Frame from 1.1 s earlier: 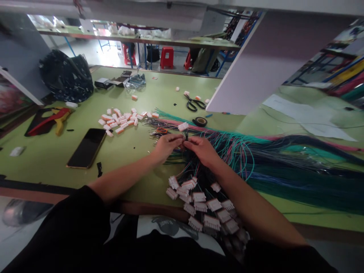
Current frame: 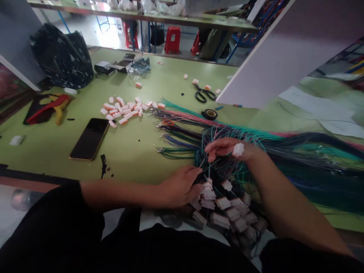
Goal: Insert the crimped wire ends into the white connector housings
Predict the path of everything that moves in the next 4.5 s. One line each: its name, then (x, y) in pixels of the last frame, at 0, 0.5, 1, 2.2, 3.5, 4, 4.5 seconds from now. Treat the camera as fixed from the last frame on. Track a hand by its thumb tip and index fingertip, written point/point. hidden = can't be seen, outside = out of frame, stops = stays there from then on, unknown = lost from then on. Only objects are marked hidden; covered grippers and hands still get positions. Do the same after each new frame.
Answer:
white connector housing with wires attached: (238, 150) (225, 157) (204, 136) (199, 127) (196, 126) (195, 127) (191, 125)
black tape roll: (209, 114) (209, 114) (209, 114) (213, 135) hidden hidden hidden
left hand: (202, 186)/(204, 174) (201, 188)/(203, 172) (206, 143)/(203, 136) (203, 131)/(196, 134) (197, 133)/(193, 133) (194, 127)/(197, 127) (189, 129)/(191, 127)
right hand: (216, 154)/(206, 153) (181, 152)/(179, 153) (187, 141)/(190, 143) (211, 135)/(203, 131) (201, 135)/(195, 135) (196, 128)/(193, 130) (191, 130)/(191, 137)

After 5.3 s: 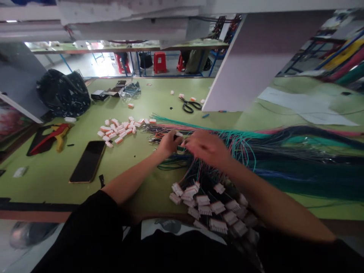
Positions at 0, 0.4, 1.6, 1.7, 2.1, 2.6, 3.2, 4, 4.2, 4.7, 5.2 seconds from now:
white connector housing with wires attached: (179, 134) hidden (204, 180) stops
white and orange connector housing: hidden hidden hidden hidden hidden hidden (141, 136) (158, 149) (159, 150) (158, 150) (161, 151)
dark green crimped wire: hidden hidden hidden hidden hidden (162, 166) (167, 155) stops
left hand: (179, 137)/(179, 137) (216, 179)/(214, 172) (207, 200)/(200, 168) (208, 198)/(202, 168) (200, 203)/(201, 183) (134, 130)/(131, 128) (140, 140)/(139, 138) (159, 153)/(163, 144) (160, 154)/(164, 145) (161, 155)/(164, 145) (164, 156)/(166, 147)
right hand: (186, 145)/(184, 153) (172, 127)/(174, 132) (174, 161)/(175, 161) (173, 159)/(172, 159) (160, 169)/(162, 166) (163, 162)/(166, 163) (163, 153)/(165, 154) (169, 153)/(170, 156) stops

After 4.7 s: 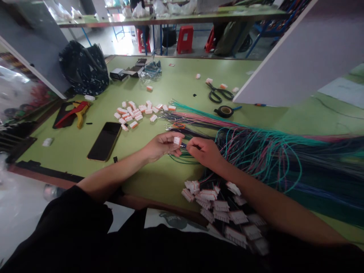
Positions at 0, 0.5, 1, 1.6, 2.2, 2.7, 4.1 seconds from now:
white and orange connector housing: (177, 142) (180, 143) (176, 139) (172, 151) (174, 144) (175, 145) (176, 152)
left hand: (180, 147)/(184, 137) (183, 149)/(186, 140) (179, 145)/(181, 136) (174, 159)/(177, 151) (177, 151)/(179, 143) (178, 151)/(180, 144) (181, 158)/(180, 152)
right hand: (190, 147)/(189, 152) (188, 146)/(190, 152) (184, 143)/(184, 148) (187, 145)/(185, 144) (186, 149)/(186, 151) (187, 150)/(187, 153) (194, 141)/(191, 142)

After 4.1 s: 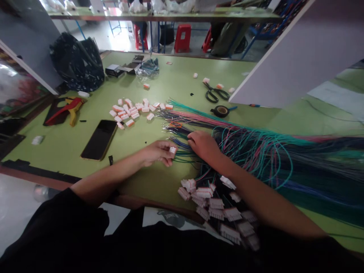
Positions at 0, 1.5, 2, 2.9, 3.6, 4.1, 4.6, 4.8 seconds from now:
dark crimped wire: (187, 139) (182, 148) (182, 148) (181, 150) hidden hidden hidden hidden
dark crimped wire: hidden hidden hidden hidden (192, 134) (198, 135) (188, 137) (181, 146)
left hand: (178, 157)/(177, 151) (175, 152)/(178, 143) stops
right hand: (190, 139)/(188, 141) (186, 149)/(186, 152) (186, 149)/(186, 152) (179, 150)/(181, 154) (196, 137)/(194, 137) (199, 134)/(197, 133) (192, 138)/(187, 138) (183, 146)/(178, 148)

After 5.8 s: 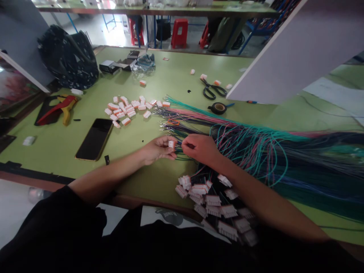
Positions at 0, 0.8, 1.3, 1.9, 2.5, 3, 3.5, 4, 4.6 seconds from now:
orange crimped wire: hidden hidden (194, 126) (190, 125) (182, 140) (179, 144) stops
right hand: (184, 145)/(184, 149) (179, 146)/(180, 152) (198, 126)/(196, 130) (194, 126)/(191, 125) (184, 140)/(182, 143) (183, 143)/(182, 147) (179, 144)/(181, 149) stops

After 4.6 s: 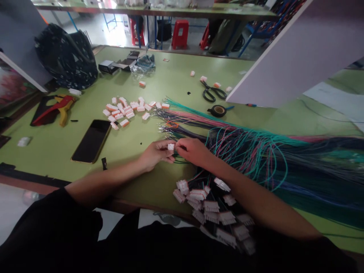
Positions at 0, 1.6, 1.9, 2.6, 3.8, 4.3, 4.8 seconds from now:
grey crimped wire: hidden (194, 135) (215, 134) (179, 144) (175, 147) hidden hidden
right hand: (177, 147)/(178, 153) (197, 137)/(196, 141) (214, 130)/(218, 135) (182, 142)/(181, 144) (175, 145)/(175, 150) (200, 119)/(197, 121) (203, 114)/(200, 114)

